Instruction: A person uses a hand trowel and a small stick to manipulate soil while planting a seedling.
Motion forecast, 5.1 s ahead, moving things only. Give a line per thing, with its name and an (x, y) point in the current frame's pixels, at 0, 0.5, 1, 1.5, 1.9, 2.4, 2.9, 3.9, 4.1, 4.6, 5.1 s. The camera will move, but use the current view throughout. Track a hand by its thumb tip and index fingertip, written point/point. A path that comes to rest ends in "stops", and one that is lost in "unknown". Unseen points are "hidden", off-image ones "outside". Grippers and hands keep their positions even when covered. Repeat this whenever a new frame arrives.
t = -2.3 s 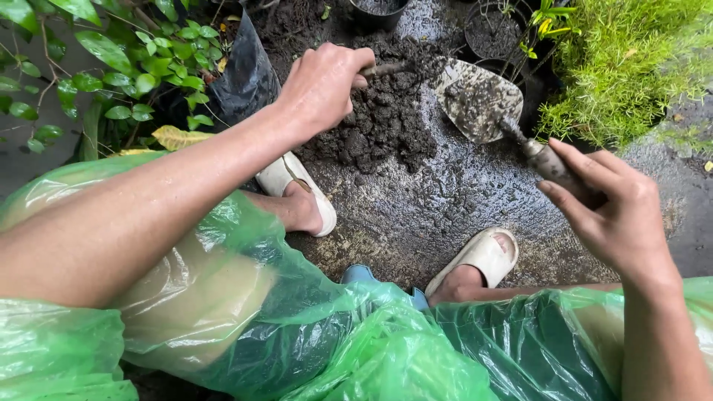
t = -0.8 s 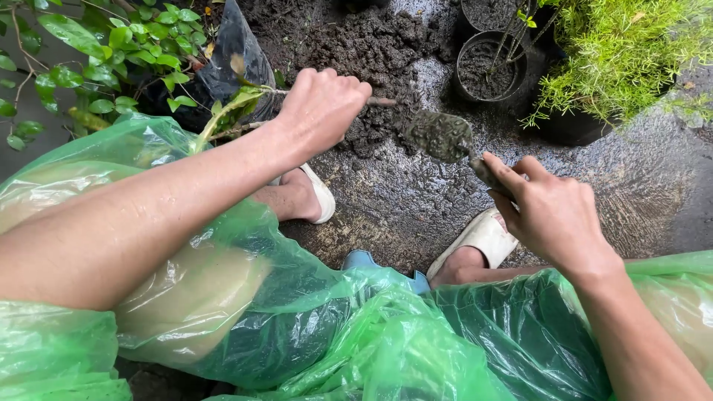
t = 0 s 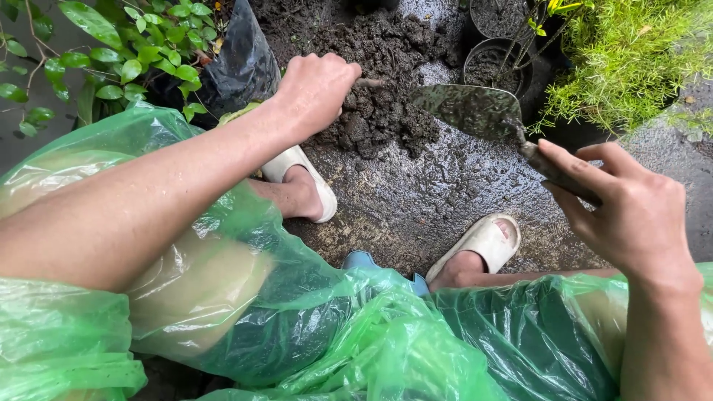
metal hand trowel: (510, 131) (498, 115) (493, 118) (489, 118) (494, 107) (523, 109) (530, 113) (520, 117) (525, 116) (544, 109) (545, 108)
seedling with woody stem and yellowish leaves: (306, 96) (319, 93) (302, 91) (296, 97) (318, 87) (317, 85) (317, 90) (315, 87) (318, 90) (325, 91) (325, 94)
left hand: (324, 86)/(338, 81) (331, 89)/(344, 83) (332, 81)/(338, 82) (335, 88)/(339, 88) (332, 99)/(339, 75) (339, 78)/(340, 72) (345, 84)/(351, 80) (346, 81)/(346, 78) (354, 92)/(347, 87) stops
right hand: (565, 177)/(548, 142) (533, 157)/(523, 137) (538, 154)/(519, 140) (540, 154)/(520, 141) (534, 147)/(517, 130) (563, 161)/(558, 130) (571, 178)/(573, 141) (555, 192)/(563, 143) (566, 184)/(567, 144) (584, 171)/(580, 136) (583, 168)/(583, 137)

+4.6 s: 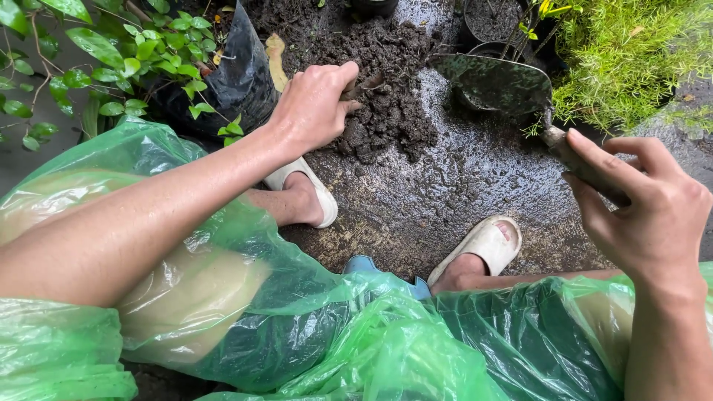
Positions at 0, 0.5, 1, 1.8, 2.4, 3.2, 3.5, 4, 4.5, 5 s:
metal hand trowel: (538, 111) (539, 110) (540, 116) (501, 127) (525, 109) (526, 117) (521, 115) (522, 123) (527, 128) (543, 127)
seedling with woody stem and yellowish leaves: (321, 100) (321, 103) (322, 107) (331, 114) (327, 114) (328, 117) (329, 119) (328, 119) (328, 115) (338, 126)
left hand: (348, 103)/(338, 99) (349, 103)/(339, 99) (358, 108)/(341, 100) (358, 115)/(347, 113) (355, 112)/(345, 106) (361, 112)/(342, 110) (360, 113)/(344, 113) (359, 118)/(342, 119) (362, 122)/(343, 117) (360, 111)/(355, 125)
right hand: (581, 172)/(575, 137) (580, 169)/(578, 138) (587, 178)/(580, 145) (540, 197)/(542, 146) (557, 184)/(569, 134) (567, 176)/(564, 144) (560, 172)/(557, 142) (563, 177)/(560, 146) (580, 189)/(570, 153) (594, 199)/(590, 159)

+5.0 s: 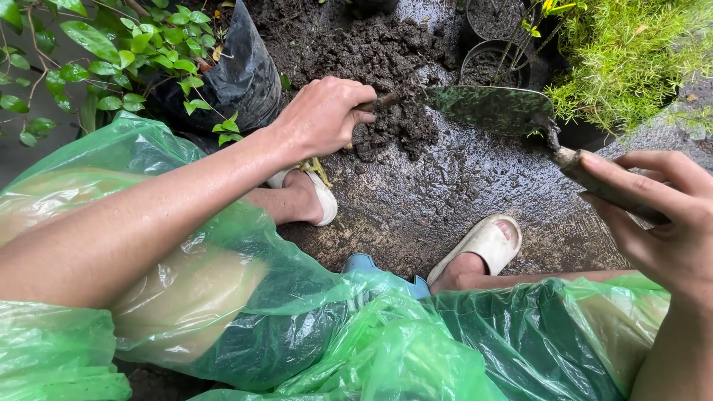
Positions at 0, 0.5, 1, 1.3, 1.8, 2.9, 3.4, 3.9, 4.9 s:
metal hand trowel: (544, 127) (537, 132) (540, 135) (548, 130) (520, 140) (520, 136) (512, 140) (503, 150) (500, 159)
seedling with woody stem and yellowish leaves: (339, 125) (339, 128) (338, 128) (335, 123) (334, 107) (338, 97) (339, 98) (338, 97) (320, 99)
left hand: (360, 110)/(355, 124) (353, 112)/(362, 119) (352, 116)/(361, 120) (346, 109)/(360, 112) (353, 92)/(368, 85) (372, 83)/(376, 88) (370, 79)/(373, 82) (370, 76)/(372, 84) (350, 89)/(353, 92)
right hand: (594, 199)/(591, 160) (590, 204)/(586, 162) (594, 203)/(589, 164) (598, 200)/(601, 153) (575, 201)/(577, 153) (578, 210)/(585, 152) (583, 207)/(586, 153) (589, 199)/(572, 155) (569, 206)/(561, 165)

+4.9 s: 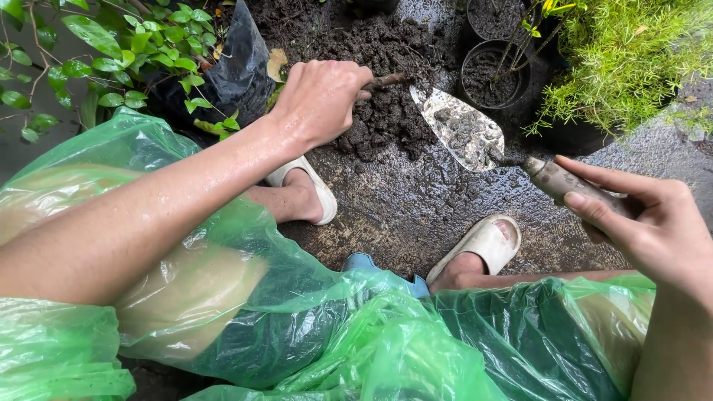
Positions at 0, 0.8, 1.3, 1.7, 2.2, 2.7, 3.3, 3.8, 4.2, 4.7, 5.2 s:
metal hand trowel: (501, 159) (499, 147) (504, 137) (507, 138) (482, 146) (475, 147) (490, 134) (493, 132) (499, 128) (499, 128) (491, 136)
seedling with woody stem and yellowish leaves: (321, 98) (319, 104) (321, 104) (323, 102) (324, 99) (326, 98) (339, 90) (342, 93) (346, 96) stops
left hand: (351, 88)/(354, 91) (356, 96)/(345, 103) (356, 92)/(346, 98) (358, 87)/(346, 94) (358, 75)/(348, 83) (359, 73)/(350, 81) (357, 57)/(357, 64) (366, 60)/(365, 70) (362, 62)/(369, 67) (365, 58)/(379, 69) (367, 57)/(374, 65)
right hand: (570, 206)/(562, 165) (553, 206)/(553, 162) (549, 206)/(547, 160) (554, 206)/(556, 163) (532, 207)/(537, 157) (524, 201)/(525, 157) (545, 195)/(549, 148) (549, 193)/(553, 146) (546, 197)/(562, 146) (550, 202)/(566, 149) (558, 197)/(560, 152)

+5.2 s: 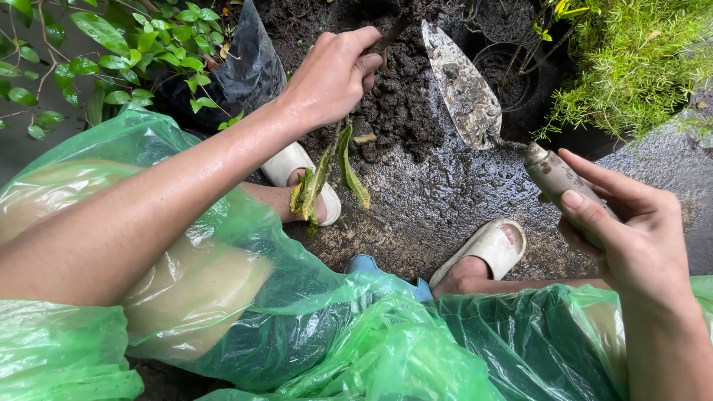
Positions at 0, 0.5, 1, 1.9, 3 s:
metal hand trowel: (499, 139) (509, 136) (533, 121) (512, 124) (509, 126)
seedling with woody stem and yellowish leaves: (352, 100) (354, 104) (354, 115) (356, 133) (354, 132)
left hand: (374, 57)/(382, 65) (362, 65)/(384, 73) (373, 67)/(390, 85) (374, 86)/(381, 105) (381, 104)/(389, 98)
right hand: (567, 204)/(570, 157) (567, 205)/(576, 155) (570, 205)/(593, 156) (539, 205)/(557, 161) (535, 207)/(552, 162)

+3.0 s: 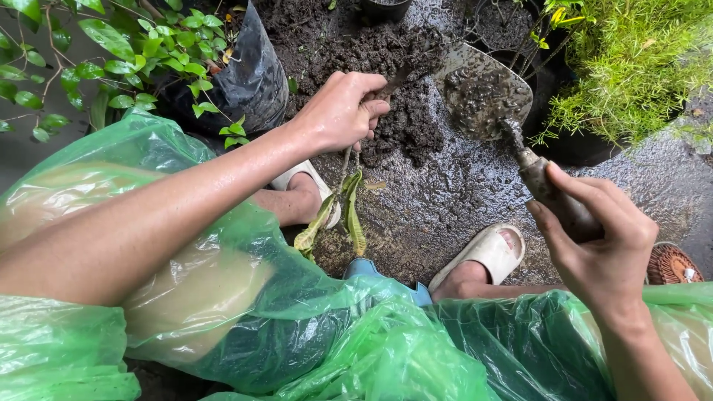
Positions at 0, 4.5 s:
seedling with woody stem and yellowish leaves: (356, 136) (320, 89)

